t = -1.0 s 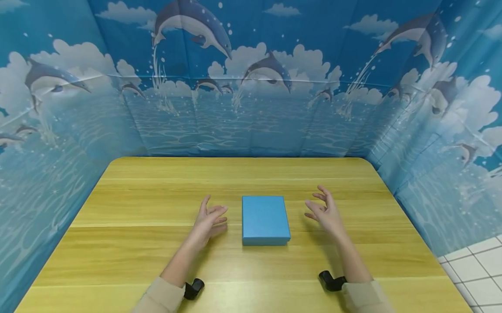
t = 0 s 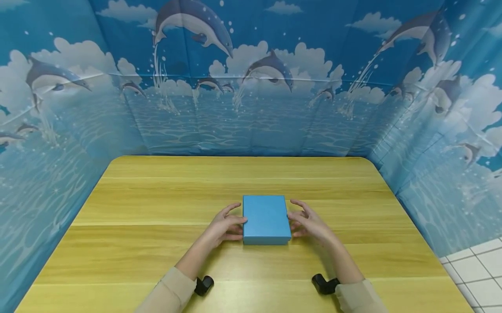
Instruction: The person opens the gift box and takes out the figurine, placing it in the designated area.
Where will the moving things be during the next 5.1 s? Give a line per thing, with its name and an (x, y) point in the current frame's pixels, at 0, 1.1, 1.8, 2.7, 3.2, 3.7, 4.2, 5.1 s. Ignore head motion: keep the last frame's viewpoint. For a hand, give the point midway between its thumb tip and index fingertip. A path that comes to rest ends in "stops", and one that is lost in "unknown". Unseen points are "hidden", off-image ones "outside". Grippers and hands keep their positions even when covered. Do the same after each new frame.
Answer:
blue gift box lid: (266, 217) (266, 217) (267, 213) (280, 203) (290, 196) (294, 198) (289, 197) (309, 203)
left hand: (251, 211) (252, 212) (253, 208) (265, 200) (274, 197) (274, 195) (276, 195) (294, 200)
right hand: (297, 207) (293, 211) (295, 206) (310, 196) (320, 193) (328, 192) (322, 197) (340, 203)

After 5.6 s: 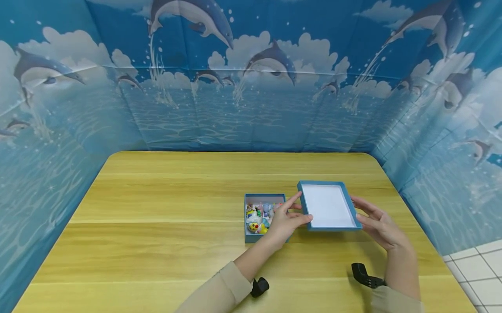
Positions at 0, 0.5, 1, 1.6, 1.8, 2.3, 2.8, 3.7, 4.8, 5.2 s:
blue gift box lid: (328, 206) (338, 211) (335, 219) (331, 221) stops
left hand: (314, 203) (324, 209) (323, 218) (318, 218) (318, 218) (318, 218) (318, 219) (322, 218) (289, 204) (279, 211)
right hand: (361, 207) (369, 210) (365, 217) (357, 220) (358, 221) (358, 220) (357, 220) (359, 216) (320, 198) (303, 204)

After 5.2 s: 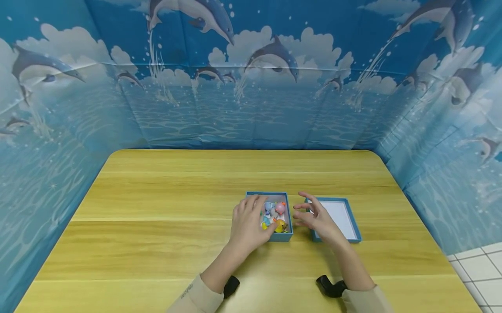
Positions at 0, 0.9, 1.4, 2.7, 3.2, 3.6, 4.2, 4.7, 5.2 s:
left hand: (281, 210) (271, 216) (272, 217) (273, 212) (282, 208) (280, 209) stops
right hand: (305, 202) (296, 209) stops

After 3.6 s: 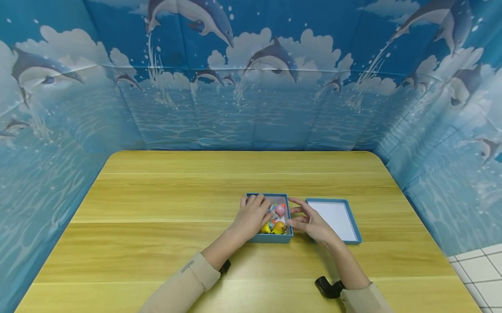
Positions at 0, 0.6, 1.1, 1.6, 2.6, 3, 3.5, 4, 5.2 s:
yellow figurine with white hood: (262, 225) (262, 225) (263, 225) (263, 225) (263, 220) (265, 219) (267, 217) (267, 217) (253, 205)
left hand: (280, 211) (278, 211) (278, 211) (279, 213) (274, 218) (274, 218) (277, 217) (277, 217) (264, 204)

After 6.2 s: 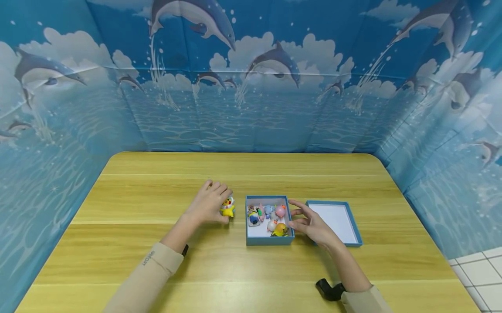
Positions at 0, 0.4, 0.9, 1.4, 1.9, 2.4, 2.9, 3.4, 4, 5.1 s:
yellow figurine with white hood: (227, 206) (226, 207) (227, 201) (226, 197) stops
left hand: (238, 205) (238, 205) (238, 201) (238, 197) (238, 195) (238, 196) (250, 193) (273, 204) (289, 210) (292, 210)

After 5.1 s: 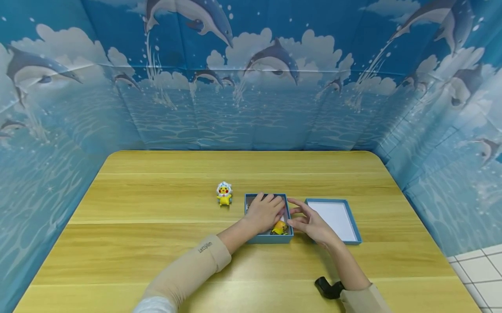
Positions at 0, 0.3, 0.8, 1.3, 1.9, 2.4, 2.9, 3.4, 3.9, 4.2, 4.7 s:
small pink figurine: (281, 210) (281, 210) (282, 209) (280, 206) (261, 197) (241, 188) (223, 186) (210, 190) (203, 194) stops
left hand: (292, 208) (290, 209) (291, 209) (290, 204) (271, 194) (250, 186) (231, 185) (219, 188) (213, 192) (212, 193) (209, 195)

